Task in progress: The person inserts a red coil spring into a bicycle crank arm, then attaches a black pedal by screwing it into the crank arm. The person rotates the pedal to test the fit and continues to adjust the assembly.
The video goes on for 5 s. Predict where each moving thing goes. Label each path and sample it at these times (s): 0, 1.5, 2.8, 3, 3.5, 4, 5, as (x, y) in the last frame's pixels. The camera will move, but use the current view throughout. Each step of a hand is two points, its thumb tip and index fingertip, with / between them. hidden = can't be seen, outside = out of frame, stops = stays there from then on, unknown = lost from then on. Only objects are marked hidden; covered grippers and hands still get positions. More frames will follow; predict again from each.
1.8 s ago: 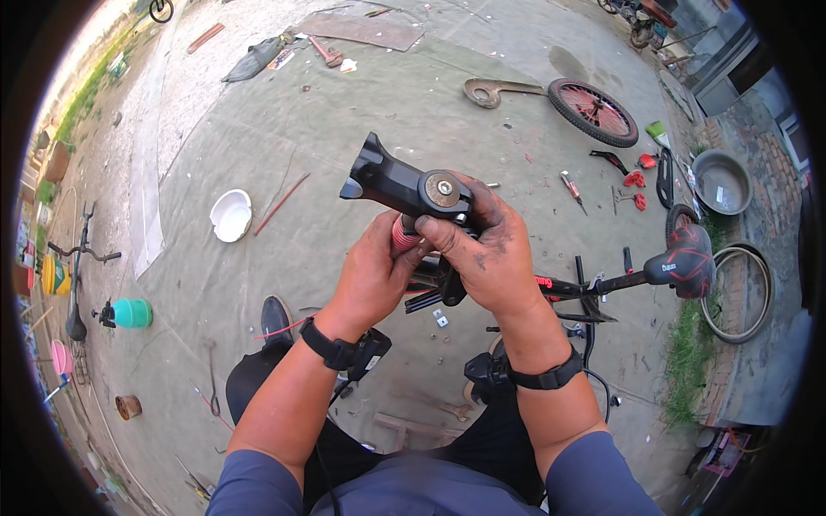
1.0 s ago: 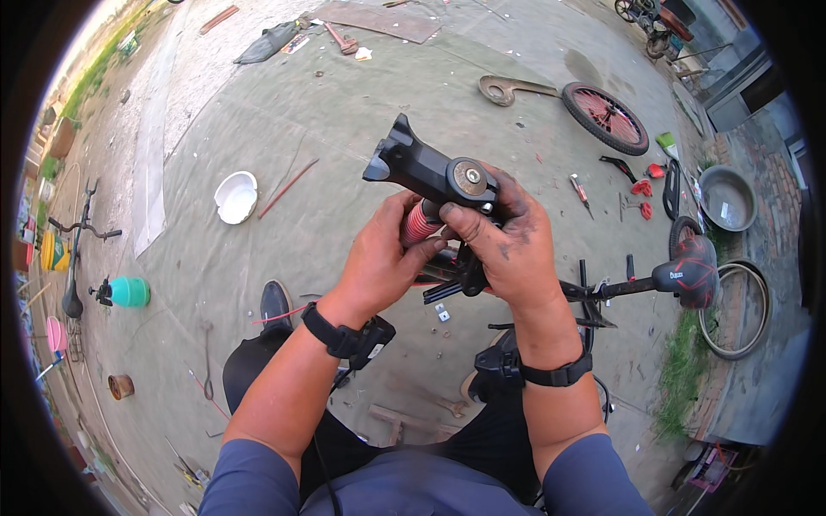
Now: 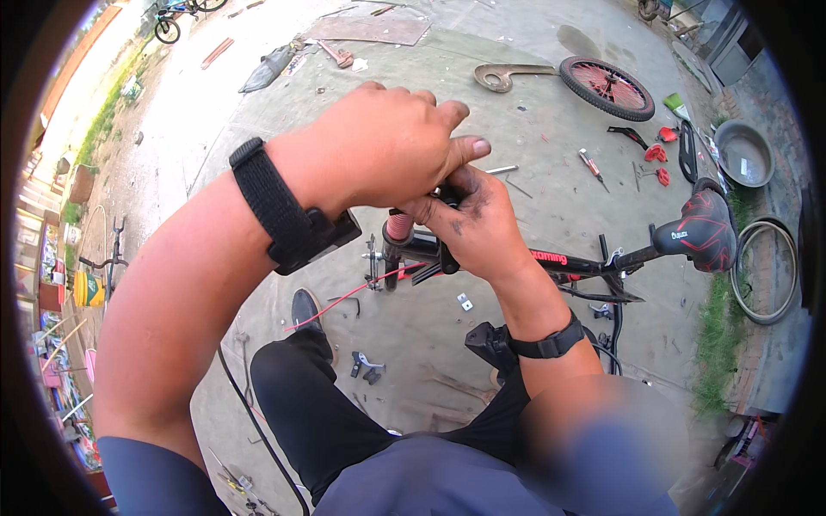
black folding hex key multi-tool: (447, 255) (450, 245) (453, 243) (451, 243) (520, 216) (506, 219) (507, 241)
left hand: (463, 140)/(447, 104) (424, 215)/(405, 176) (427, 216)/(417, 182) (426, 212)/(417, 177) (431, 204)/(423, 185) stops
right hand: (399, 203)/(403, 194) (415, 201)/(424, 156) (415, 205)/(424, 156) (412, 206)/(423, 150) (535, 146)/(509, 165) (522, 169)/(504, 180) (488, 243)/(493, 195)

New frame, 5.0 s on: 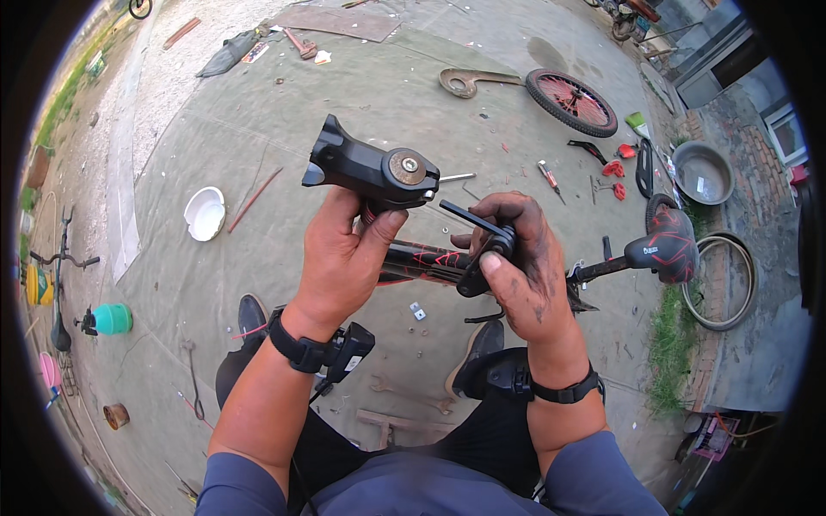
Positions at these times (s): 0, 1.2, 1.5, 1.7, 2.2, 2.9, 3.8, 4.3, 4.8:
black folding hex key multi-tool: (487, 259) (478, 247) (480, 246) (479, 245) (481, 244) (490, 240) (527, 245) (540, 217) (510, 215)
right hand: (466, 261)/(473, 209) (497, 220)/(485, 189) (499, 218)/(486, 186) (502, 216)/(483, 187) (502, 216)/(481, 185) (516, 199)/(485, 184) (557, 197)/(527, 184) (563, 184)/(532, 175) (533, 181)/(500, 166)

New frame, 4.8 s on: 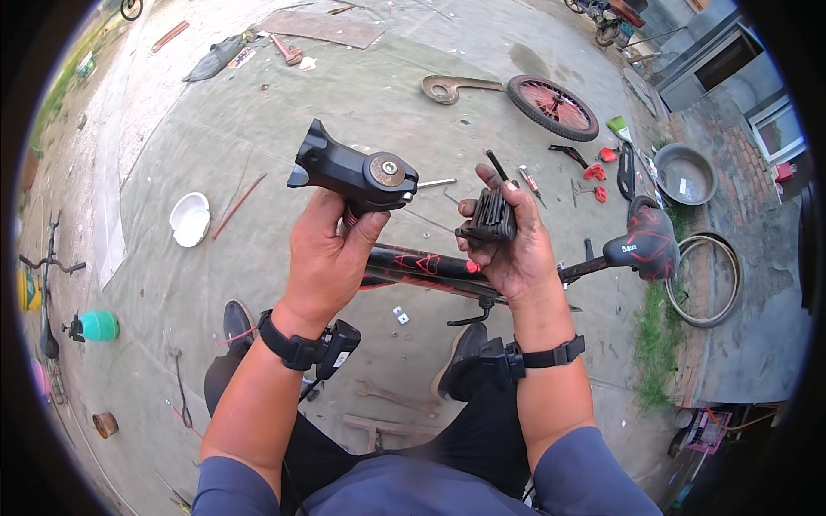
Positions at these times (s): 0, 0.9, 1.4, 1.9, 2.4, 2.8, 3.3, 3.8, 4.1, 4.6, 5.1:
black bicycle stem: (352, 169) (351, 169) (351, 168) (352, 166) (353, 168) (350, 172) (351, 225) (359, 309) (360, 329) (360, 325) (359, 338)
black folding hex key multi-tool: (492, 217) (498, 206) (496, 204) (456, 210) (455, 207) (486, 200) (585, 248) (557, 333) (548, 341) (504, 351) (451, 406)
left hand: (382, 214)/(370, 190) (377, 213)/(368, 192) (377, 209)/(366, 193) (381, 207)/(369, 190) (387, 215)/(373, 189) (386, 219)/(372, 194) (383, 254)/(375, 231) (387, 315)/(381, 293) (385, 329)/(379, 309) (383, 335)/(367, 297) (395, 422)/(383, 386)
right hand: (514, 184)/(482, 169) (504, 219)/(512, 159) (494, 225)/(512, 155) (460, 225)/(474, 159) (463, 222)/(472, 158) (496, 216)/(505, 153) (592, 273)/(611, 199) (563, 354)/(586, 281) (549, 367)/(573, 287) (511, 372)/(528, 291) (460, 422)/(457, 346)

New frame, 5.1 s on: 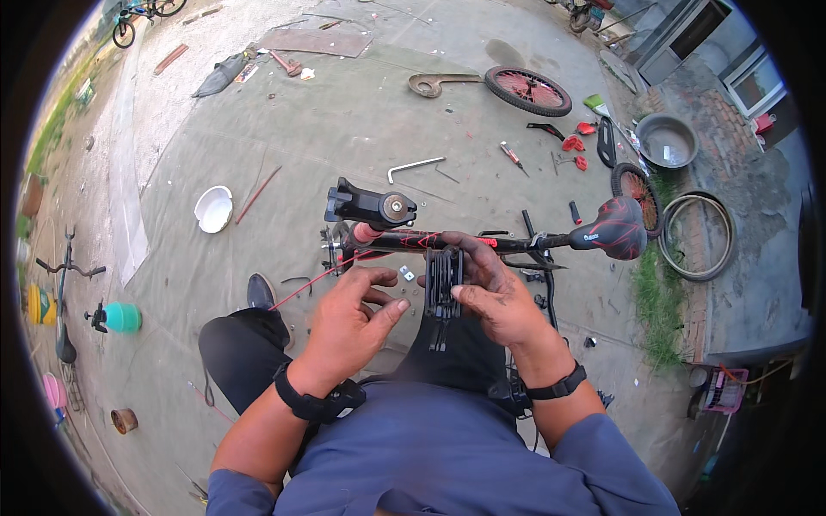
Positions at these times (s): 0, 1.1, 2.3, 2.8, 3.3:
black folding hex key multi-tool: (444, 283) (424, 313) (432, 336) (432, 311) (423, 312)
left hand: (401, 304)/(390, 275) (413, 333)/(400, 283) (382, 289)/(384, 285) (396, 326)/(387, 309) (389, 324)/(386, 305)
right hand: (451, 290)/(443, 236) (425, 323)/(412, 287) (428, 299)/(397, 307) (435, 277)/(405, 280) (427, 283)/(405, 270)

